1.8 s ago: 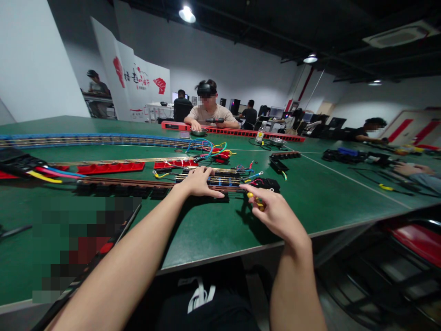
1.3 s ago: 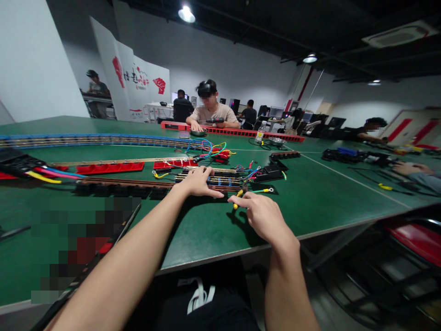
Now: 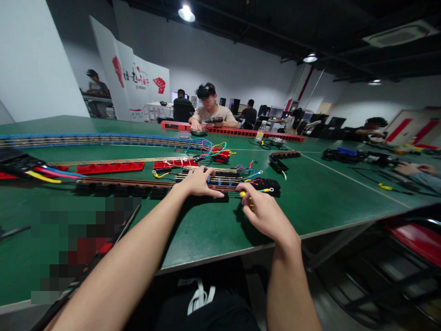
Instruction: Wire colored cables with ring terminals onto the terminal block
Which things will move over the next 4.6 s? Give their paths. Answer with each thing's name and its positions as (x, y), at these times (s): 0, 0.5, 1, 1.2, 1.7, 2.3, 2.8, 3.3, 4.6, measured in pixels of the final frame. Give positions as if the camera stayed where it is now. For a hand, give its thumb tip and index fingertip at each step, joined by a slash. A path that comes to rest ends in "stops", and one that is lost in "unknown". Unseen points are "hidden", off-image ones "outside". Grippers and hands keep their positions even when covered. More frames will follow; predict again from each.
yellow-handled cutting pliers: (245, 193) (258, 185) (267, 188) (268, 189) (258, 191) (246, 200) (245, 200) (258, 193) (255, 142)
right hand: (248, 205)/(236, 190) (255, 191)/(259, 178) (272, 194)/(273, 175) (274, 196)/(274, 176) (261, 198)/(254, 182) (250, 213)/(233, 205) (245, 213)/(232, 203) (250, 202)/(253, 192) (256, 146)/(262, 132)

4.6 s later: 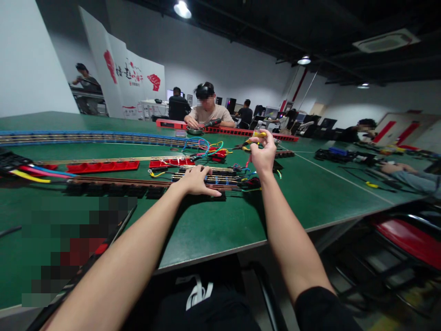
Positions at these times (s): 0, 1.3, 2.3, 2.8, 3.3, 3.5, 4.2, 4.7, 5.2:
yellow-handled cutting pliers: (252, 142) (257, 155) (252, 157) (229, 166) (221, 176) (220, 175) (253, 159) (258, 160) (259, 159)
right hand: (253, 146)/(259, 132) (262, 153)/(259, 145) (252, 152)/(251, 153) (224, 164)/(225, 168) (218, 175)/(217, 180) (217, 176)/(216, 179) (254, 147)/(251, 151) (270, 149)/(267, 153) (270, 150)/(269, 153)

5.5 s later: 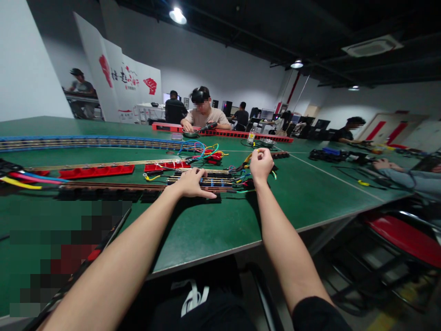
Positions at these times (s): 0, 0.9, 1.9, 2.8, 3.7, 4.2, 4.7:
yellow-handled cutting pliers: (249, 159) (246, 157) (248, 156) (245, 158) (232, 167) (232, 165) (232, 162)
right hand: (255, 150)/(255, 152) (250, 148)/(250, 150) (252, 147)/(251, 149) (245, 151)/(245, 151) (224, 159)/(223, 162) (214, 176)/(216, 179) (229, 161)/(227, 159)

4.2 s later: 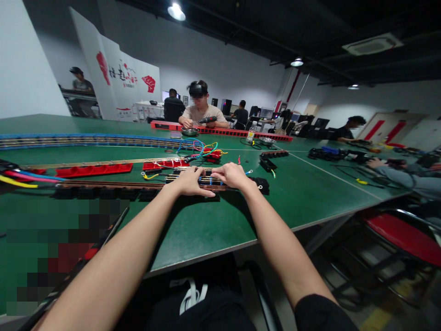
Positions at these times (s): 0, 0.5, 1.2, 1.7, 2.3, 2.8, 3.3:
yellow-handled cutting pliers: (230, 163) (230, 160) (244, 157) hidden hidden (244, 158) hidden
right hand: (212, 175)/(214, 177) (228, 159)/(225, 157) (244, 148)/(243, 148) (216, 168)/(217, 171) (215, 171)/(215, 169) (243, 149)/(242, 151) unknown

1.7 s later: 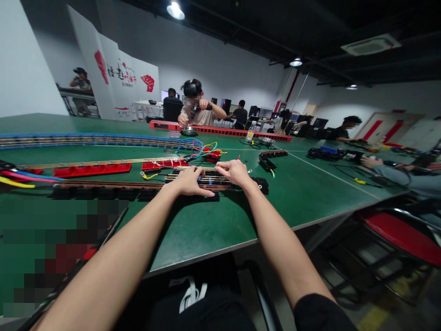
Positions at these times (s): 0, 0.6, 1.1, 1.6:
right hand: (216, 167)/(216, 170) (215, 171)/(214, 168) (243, 148)/(242, 150) unknown

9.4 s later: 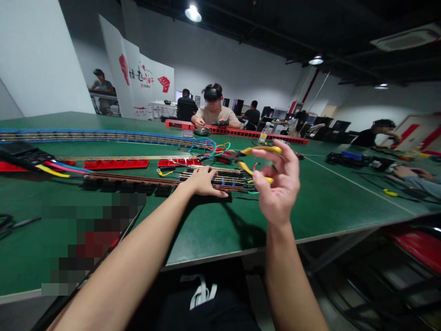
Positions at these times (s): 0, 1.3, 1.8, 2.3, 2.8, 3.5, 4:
yellow-handled cutting pliers: (249, 159) (244, 190) (245, 190) (251, 189) (261, 182) (267, 180) (263, 183)
right hand: (253, 172)/(272, 141) (250, 198)/(235, 189) (253, 201)/(236, 188) (247, 196)/(245, 179) (257, 186)/(261, 172) (272, 186)/(281, 166) (264, 187)/(268, 171)

